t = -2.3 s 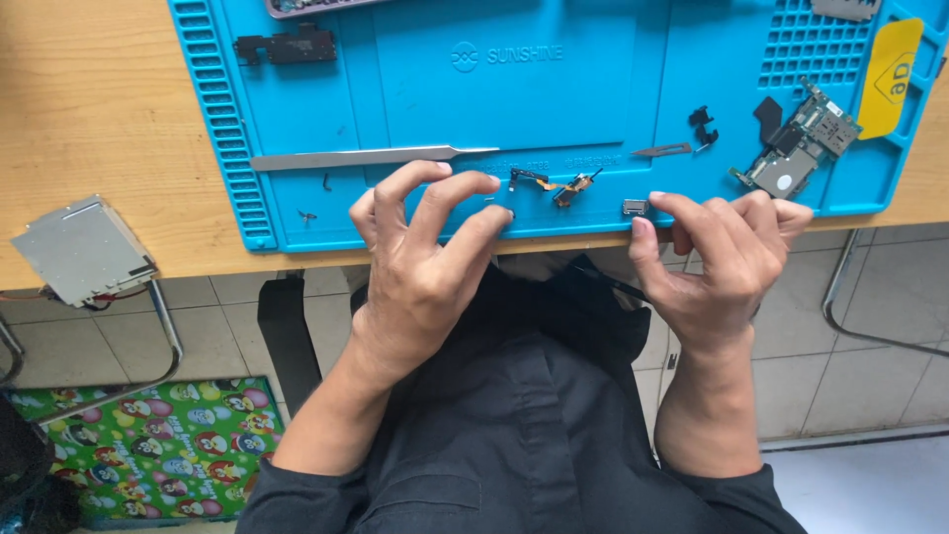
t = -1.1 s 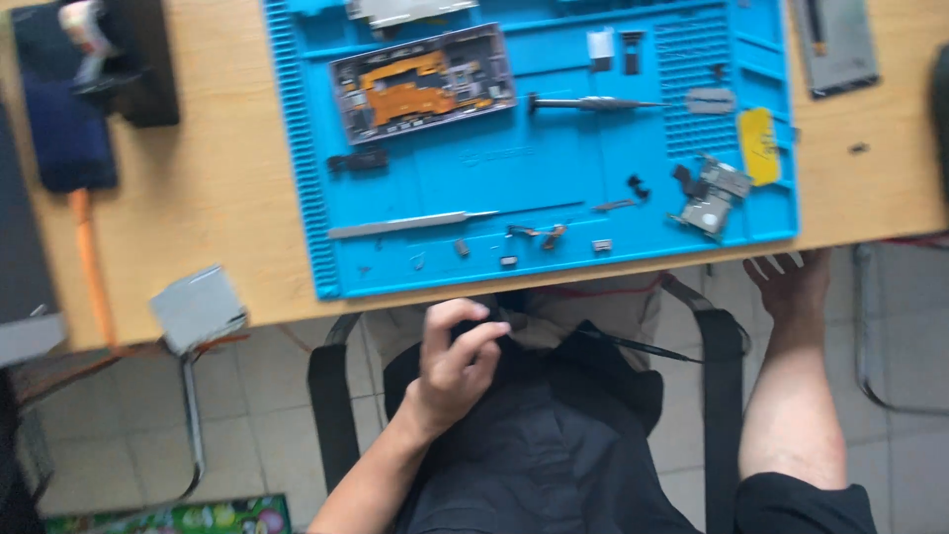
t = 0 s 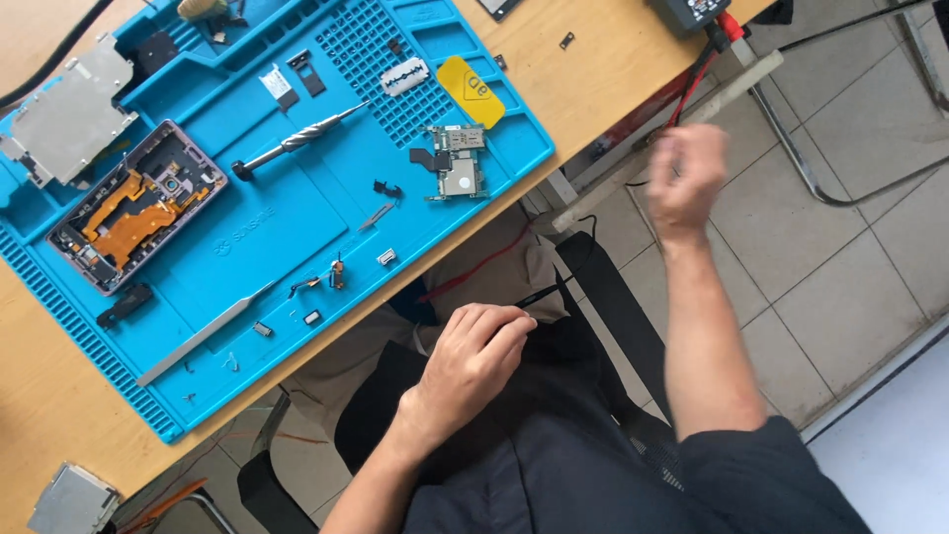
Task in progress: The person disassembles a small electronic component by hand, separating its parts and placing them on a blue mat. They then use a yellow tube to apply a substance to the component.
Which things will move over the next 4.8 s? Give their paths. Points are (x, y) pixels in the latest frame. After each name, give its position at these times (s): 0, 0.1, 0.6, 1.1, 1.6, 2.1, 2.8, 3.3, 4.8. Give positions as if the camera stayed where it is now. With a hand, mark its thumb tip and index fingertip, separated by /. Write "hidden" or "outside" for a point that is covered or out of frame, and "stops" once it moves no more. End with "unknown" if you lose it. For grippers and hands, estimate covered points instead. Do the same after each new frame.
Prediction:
yellow glue tube: hidden hidden hidden hidden hidden (604, 327) (378, 391) (373, 363) (433, 338)
white tube cap: hidden hidden hidden hidden hidden hidden hidden (370, 393) (216, 372)
left hand: (521, 337)/(533, 323) (513, 338)/(525, 323) (430, 345)/(438, 333) (399, 352)/(392, 319) (406, 353)/(393, 316) (487, 359)/(503, 337) (338, 431)/(326, 408) (335, 409)/(329, 384) (225, 394)/(247, 390)
right hand: (675, 136)/(659, 143) (631, 149)/(631, 145) (594, 146)/(596, 139) (661, 132)/(665, 98) (614, 168)/(619, 165) (773, 351)/(736, 312) (407, 414)/(382, 384) (391, 373)/(379, 365) (476, 335)/(424, 330)

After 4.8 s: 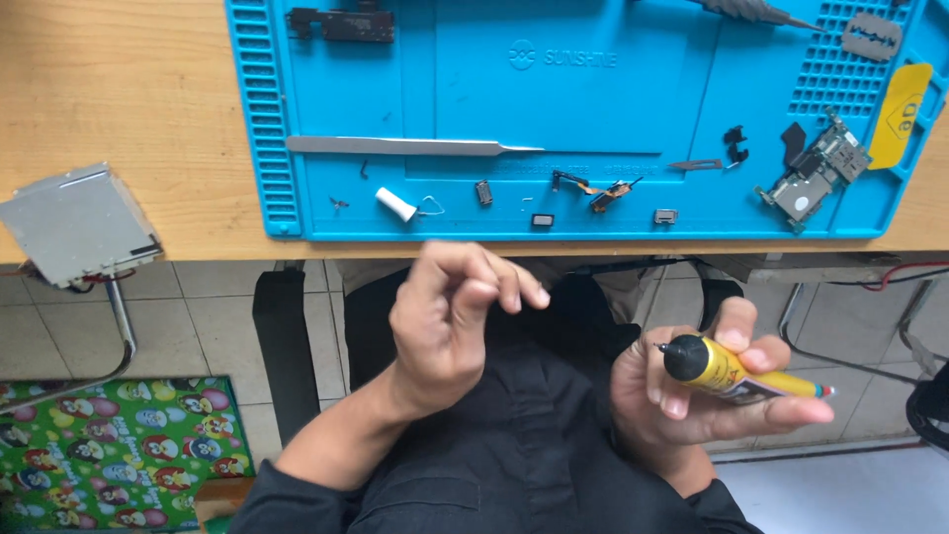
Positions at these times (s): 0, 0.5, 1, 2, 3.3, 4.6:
yellow glue tube: (734, 377) (749, 308) (695, 276) (681, 277) (682, 276) (712, 267)
left hand: (483, 283)/(492, 286) (532, 302)/(503, 321) (535, 208)/(527, 210) (543, 194)/(531, 211) (544, 196)/(533, 213) (570, 222)/(525, 217)
right hand: (816, 424)/(747, 369) (709, 286)/(824, 353) (724, 314)/(655, 255) (695, 302)/(643, 258) (694, 296)/(639, 256) (700, 286)/(706, 247)

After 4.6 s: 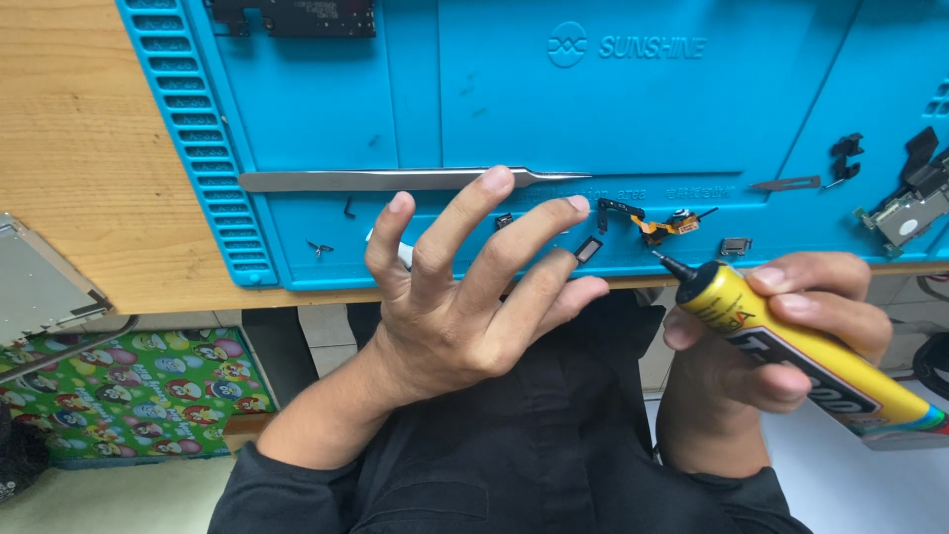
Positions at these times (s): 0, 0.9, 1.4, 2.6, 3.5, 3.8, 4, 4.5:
yellow glue tube: (801, 353) (758, 355) (759, 356) (755, 362) (754, 369) (752, 369) (780, 361) (862, 344)
small black rectangular speaker part: (587, 249) (593, 251) (593, 251) (594, 252) (594, 252) (595, 252) (593, 254) (607, 261)
left hand: (617, 278)/(556, 260) (593, 246)/(582, 252) (592, 246)/(581, 252) (592, 248)/(580, 259) (591, 260)/(579, 260) (590, 255)/(580, 260) (592, 251)/(582, 254) (618, 302)/(596, 279)
right hand: (790, 393)/(789, 310) (742, 404)/(703, 297) (744, 402)/(704, 298) (740, 403)/(692, 310) (740, 414)/(689, 321) (740, 410)/(688, 321) (801, 427)/(734, 322) (940, 423)/(887, 315)

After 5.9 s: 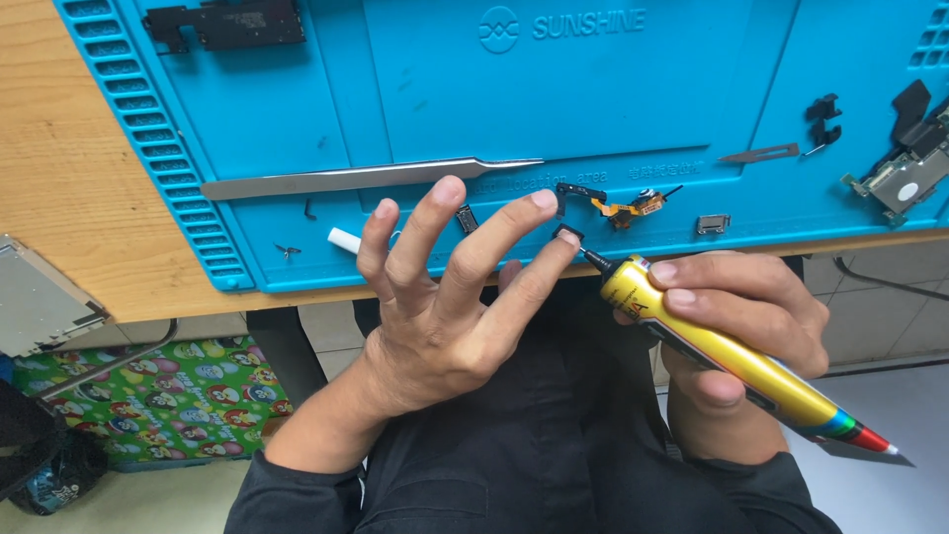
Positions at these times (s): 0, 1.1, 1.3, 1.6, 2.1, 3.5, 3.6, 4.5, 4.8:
yellow glue tube: (727, 353) (730, 351) (739, 349) (790, 338) (841, 325) (705, 371) (704, 371) (739, 367) (782, 361)
long metal tweezers: (371, 177) (371, 177) (371, 177) (371, 177) (371, 177) (371, 177) (371, 177) (371, 177) (423, 144)
small black rectangular speaker part: (568, 233) (570, 235) (569, 235) (570, 237) (576, 254) stops
left hand: (506, 241)/(568, 235) (474, 251)/(568, 237) (482, 247)/(568, 238) (537, 252)/(567, 244) (531, 290)/(539, 239) (544, 261)/(517, 277) (544, 260)/(517, 277) (445, 270)/(444, 285) (394, 127)/(407, 92)
right hand: (717, 399)/(671, 303) (717, 390)/(673, 299) (730, 383)/(684, 291) (834, 402)/(768, 299) (732, 271)/(934, 382) (689, 405)/(664, 318) (686, 403)/(663, 319) (732, 404)/(699, 320) (822, 411)/(755, 317)

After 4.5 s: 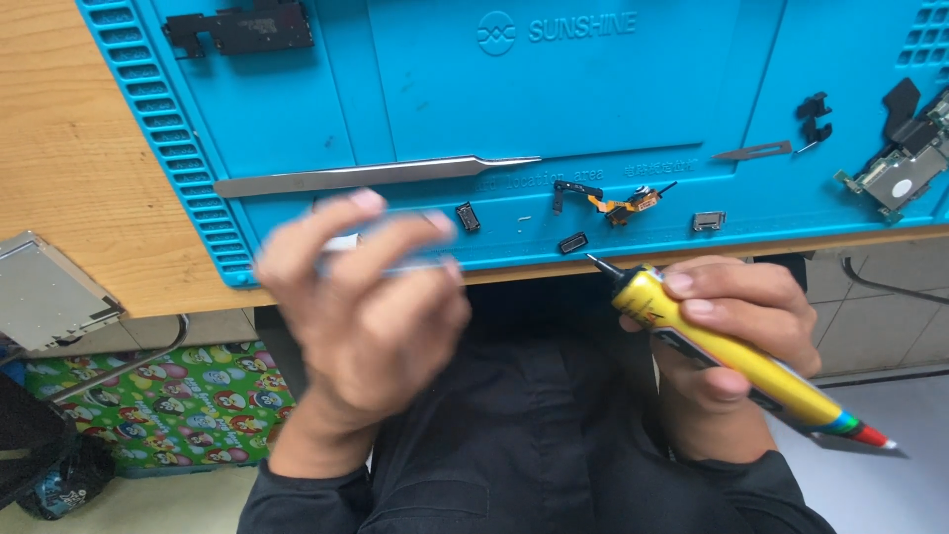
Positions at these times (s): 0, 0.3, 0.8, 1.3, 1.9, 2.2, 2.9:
yellow glue tube: (734, 356) (777, 349) (791, 343) (780, 346) (726, 362) (703, 362) (715, 357)
long metal tweezers: (377, 175) (424, 141) (333, 384) (443, 366) (461, 377) stops
left hand: (444, 260)/(443, 274) (395, 122)/(407, 87) (409, 390)/(338, 375) (514, 346)/(468, 345) (541, 342)/(498, 335) (541, 340)/(522, 324) (541, 342)/(532, 317)
right hand: (727, 391)/(695, 311) (816, 398)/(751, 308) (840, 396)/(771, 306) (827, 400)/(760, 308) (715, 396)/(676, 316) (680, 390)/(658, 313) (697, 384)/(673, 308)

